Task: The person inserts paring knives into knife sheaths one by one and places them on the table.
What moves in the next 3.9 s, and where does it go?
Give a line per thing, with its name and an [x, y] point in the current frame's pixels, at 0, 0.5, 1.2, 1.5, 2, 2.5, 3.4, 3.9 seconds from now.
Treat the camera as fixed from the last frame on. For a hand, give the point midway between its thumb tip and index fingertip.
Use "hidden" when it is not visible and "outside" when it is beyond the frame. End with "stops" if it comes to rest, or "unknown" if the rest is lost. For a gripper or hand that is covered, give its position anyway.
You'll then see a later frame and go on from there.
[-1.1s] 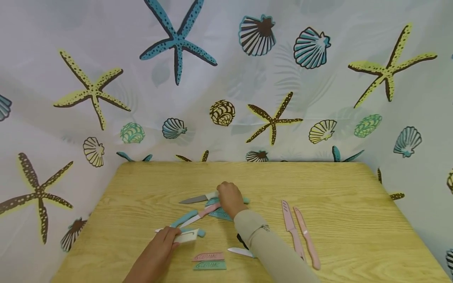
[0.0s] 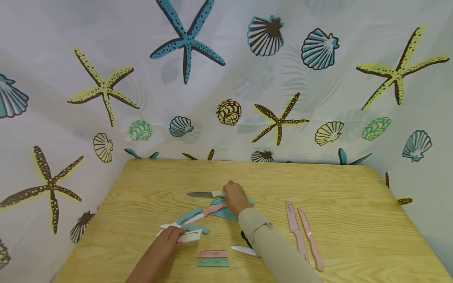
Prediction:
large pale green knife: [212, 194] [214, 194] [220, 200] [228, 209] [245, 232] [246, 243] [249, 243] [243, 244]
pale green knife sheath: [187, 237] [184, 236] [186, 238] [187, 237] [191, 234] [195, 232] [200, 233] [203, 239]
left hand: [187, 233] [185, 232] [186, 233] [187, 233] [193, 230] [195, 229] [199, 229] [203, 233]
right hand: [227, 192] [229, 193] [236, 198] [245, 208] [262, 231] [264, 244] [266, 243] [262, 243]

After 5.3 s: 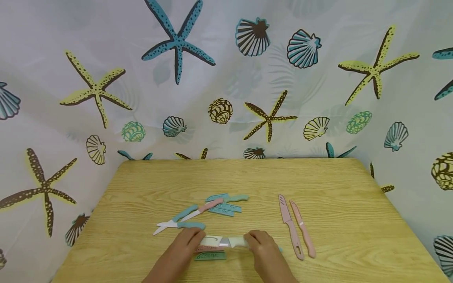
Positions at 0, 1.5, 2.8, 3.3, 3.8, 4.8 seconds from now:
large pale green knife: [230, 242] [252, 231] [316, 226] stops
pale green knife sheath: [207, 241] [232, 220] [309, 208] stops
small pink knife sheath: [209, 248] [209, 248] [209, 248] [209, 248] [214, 246] [208, 239]
left hand: [207, 234] [206, 227] [213, 240] [214, 240] [215, 240] [210, 238]
right hand: [248, 239] [268, 235] [319, 238] [320, 231] [315, 227] [291, 229]

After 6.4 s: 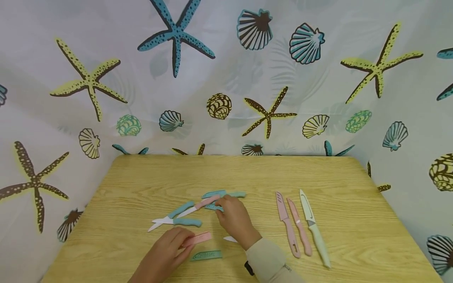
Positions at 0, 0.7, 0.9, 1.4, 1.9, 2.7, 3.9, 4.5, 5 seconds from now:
pink-handled paring knife: [196, 208] [196, 208] [197, 207] [197, 208] [196, 209] [198, 212] [206, 204] [214, 205] [231, 212]
small pink knife sheath: [198, 239] [197, 243] [196, 243] [196, 243] [194, 246] [195, 247] [197, 247] [199, 248] [203, 248]
right hand: [216, 206] [207, 203] [206, 204] [203, 202] [202, 203] [204, 206] [215, 200] [222, 203] [235, 209]

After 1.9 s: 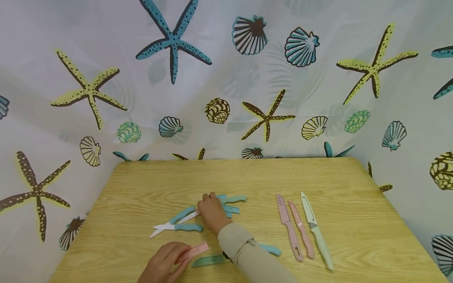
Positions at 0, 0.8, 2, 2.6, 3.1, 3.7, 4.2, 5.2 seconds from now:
pink-handled paring knife: [197, 213] [199, 217] [206, 208] [214, 209] [232, 215] [241, 230] [245, 244] [244, 252]
small pink knife sheath: [195, 251] [196, 252] [198, 252] [199, 253] [203, 253] stops
left hand: [194, 247] [196, 249] [198, 248] [199, 248] [202, 249] stops
right hand: [202, 207] [205, 210] [215, 204] [222, 206] [235, 213] [246, 226] [250, 240] [251, 248]

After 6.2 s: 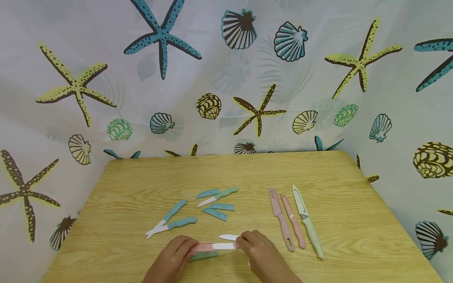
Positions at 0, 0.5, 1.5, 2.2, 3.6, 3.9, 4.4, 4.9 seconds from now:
pink-handled paring knife: [234, 246] [224, 249] [227, 245] [302, 209] [318, 221] stops
small pink knife sheath: [200, 248] [208, 250] [209, 243] [295, 196] [312, 207] stops
small green knife sheath: [204, 255] [204, 255] [204, 255] [204, 255] [205, 253] [206, 253] [206, 251] [203, 245]
left hand: [200, 241] [209, 244] [205, 238] [205, 246] [206, 251] [205, 251] [206, 249] [205, 242]
right hand: [243, 242] [234, 243] [237, 240] [303, 212] [321, 215] [318, 212] [303, 212] [276, 208]

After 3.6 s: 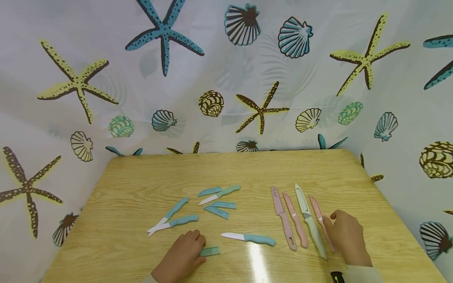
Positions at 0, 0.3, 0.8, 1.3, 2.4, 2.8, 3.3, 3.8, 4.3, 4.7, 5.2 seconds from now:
left hand: [207, 250] [207, 249] [207, 247] [206, 240] [210, 246] [210, 248] [211, 249] [210, 250] [210, 251] [212, 248] [211, 246]
right hand: [323, 214] [321, 212] [306, 211] [278, 206] [228, 194] stops

